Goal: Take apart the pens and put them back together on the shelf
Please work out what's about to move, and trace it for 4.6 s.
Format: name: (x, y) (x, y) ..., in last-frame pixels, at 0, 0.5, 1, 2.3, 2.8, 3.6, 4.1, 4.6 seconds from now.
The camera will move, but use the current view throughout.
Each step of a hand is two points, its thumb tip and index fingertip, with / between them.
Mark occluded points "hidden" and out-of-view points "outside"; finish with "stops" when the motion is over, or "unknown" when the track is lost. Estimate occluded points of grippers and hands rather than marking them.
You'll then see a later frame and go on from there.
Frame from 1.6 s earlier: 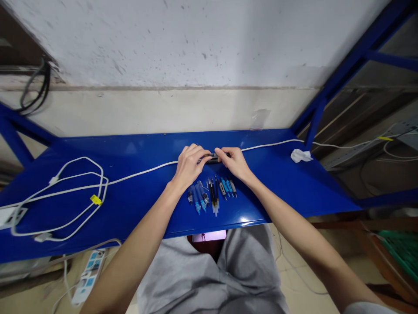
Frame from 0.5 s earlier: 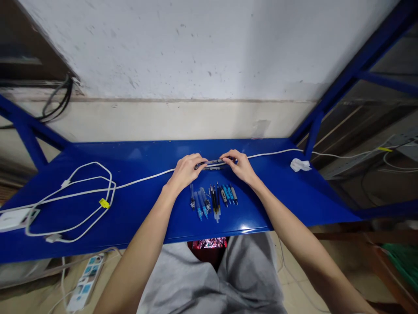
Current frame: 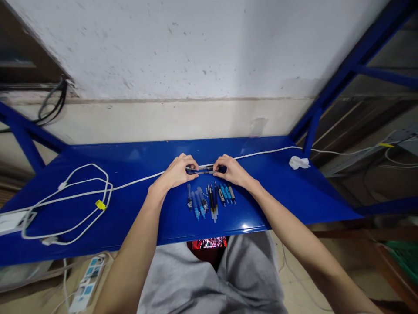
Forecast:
clear pen barrel with dark clicker: (189, 196) (190, 198) (181, 176) hidden hidden hidden hidden hidden
left hand: (198, 173)/(197, 171) (188, 184)/(185, 184) (184, 163)/(187, 164) (197, 153)/(200, 152) (198, 154)/(201, 153) (204, 160)/(209, 161) (209, 163)/(213, 161) (211, 161)/(214, 157)
right hand: (213, 174)/(215, 172) (219, 158)/(218, 160) (221, 156)/(220, 159) (217, 214)/(207, 172) (212, 216)/(206, 174) (202, 161)/(209, 133) (208, 160)/(213, 141) (213, 154)/(214, 141)

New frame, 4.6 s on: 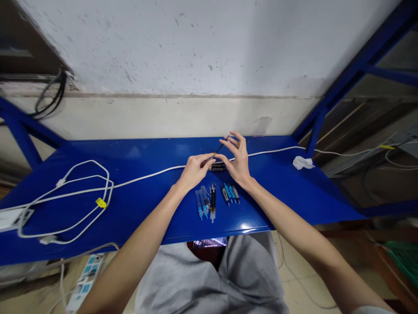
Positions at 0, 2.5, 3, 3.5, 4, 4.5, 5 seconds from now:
thin ink refill: (219, 149) (211, 154) (210, 154) (201, 149) (205, 150) stops
left hand: (215, 160)/(218, 156) (207, 156)/(209, 159) (206, 155)/(209, 159) (197, 151)/(202, 155) (201, 153)/(206, 157) stops

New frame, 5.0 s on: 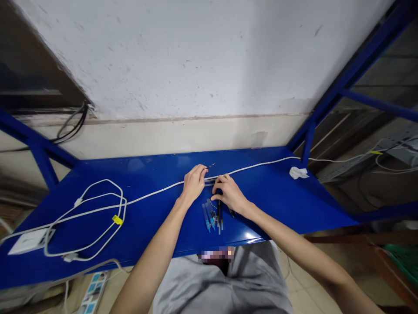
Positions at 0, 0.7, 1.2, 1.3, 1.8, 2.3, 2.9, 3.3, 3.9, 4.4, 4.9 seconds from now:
left hand: (205, 169)/(209, 172) (206, 170)/(208, 173) (205, 170)/(208, 173) (205, 170)/(208, 173) (198, 167)/(202, 170) (202, 168)/(205, 170) (202, 170)/(207, 171) (206, 174)/(212, 174) (212, 174)/(211, 174) (214, 176)/(213, 173) (214, 177)/(216, 177)
right hand: (210, 199)/(213, 194) (209, 195)/(214, 193) (235, 162)/(238, 161) (235, 163)/(236, 163) (234, 164)/(235, 164) (235, 163)/(235, 164) (227, 166)/(228, 166) (222, 171)/(223, 171) (220, 172)/(222, 171) (218, 174)/(220, 173) (218, 173)/(219, 173)

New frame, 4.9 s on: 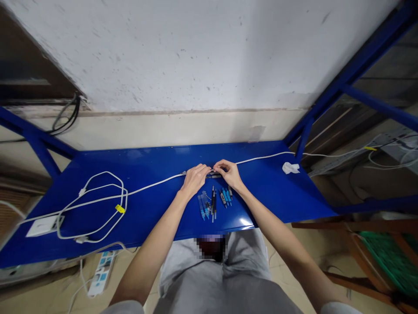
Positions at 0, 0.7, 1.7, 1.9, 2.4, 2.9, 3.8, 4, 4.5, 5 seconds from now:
gray pen grip with tip: (230, 190) (230, 190) (230, 190) (231, 189) (231, 181) (224, 168) (216, 169) (216, 169) stops
right hand: (214, 168)/(214, 168) (212, 171)/(216, 171) (227, 191)/(224, 176) (230, 196)/(225, 176) (230, 187)/(226, 176) (224, 157)/(221, 168) (215, 163)/(215, 165) (215, 165)/(215, 166) (216, 168)/(215, 167) (211, 171)/(211, 169)

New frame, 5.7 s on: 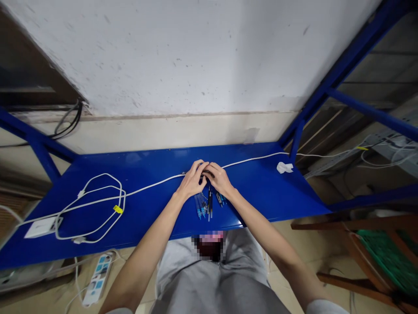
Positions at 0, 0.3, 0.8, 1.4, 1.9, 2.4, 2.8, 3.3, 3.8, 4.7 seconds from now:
clear pen barrel with dark clicker: (197, 173) (197, 172) (201, 169) (199, 167) (200, 170) (202, 169) (202, 169) (202, 170) (203, 169) (203, 166)
left hand: (203, 177)/(210, 162) (201, 180)/(210, 163) (200, 170)/(204, 163) (193, 164)/(194, 168) (196, 168)/(199, 169) (199, 170)/(200, 168) (203, 170)/(204, 170) (203, 171)/(204, 171) (202, 170)/(202, 171) (203, 170)/(203, 165)
right hand: (205, 172)/(200, 172) (204, 170)/(200, 170) (202, 171)/(201, 170) (206, 168)/(206, 167) (206, 171)/(206, 170) (206, 170)/(207, 169) (207, 169)/(207, 171) (208, 167)/(211, 173) (207, 168)/(208, 171) (210, 166)/(209, 167)

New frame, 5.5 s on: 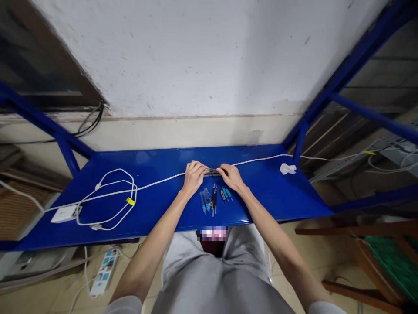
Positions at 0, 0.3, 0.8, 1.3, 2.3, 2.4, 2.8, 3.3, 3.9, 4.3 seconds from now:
clear pen barrel with blue clicker: (203, 203) (203, 203) (203, 203) (203, 203) (203, 203) (203, 203) (201, 204) (197, 199) (200, 166) (201, 170)
left hand: (208, 170)/(208, 170) (202, 178)/(202, 177) (200, 181)/(201, 180) (198, 180)/(200, 181) (200, 191)/(198, 198) (201, 191)/(198, 199) (202, 188)/(200, 195) (200, 184)/(198, 191) (205, 159)/(208, 160) (208, 165)/(210, 163)
right hand: (216, 168)/(218, 174) (213, 178)/(213, 178) (214, 178)/(215, 178) (218, 174)/(217, 177) (220, 172)/(219, 175) (220, 172)/(219, 174) (220, 171)/(219, 174) (220, 170)/(219, 173) (237, 171)/(233, 170) (232, 185)/(227, 186)

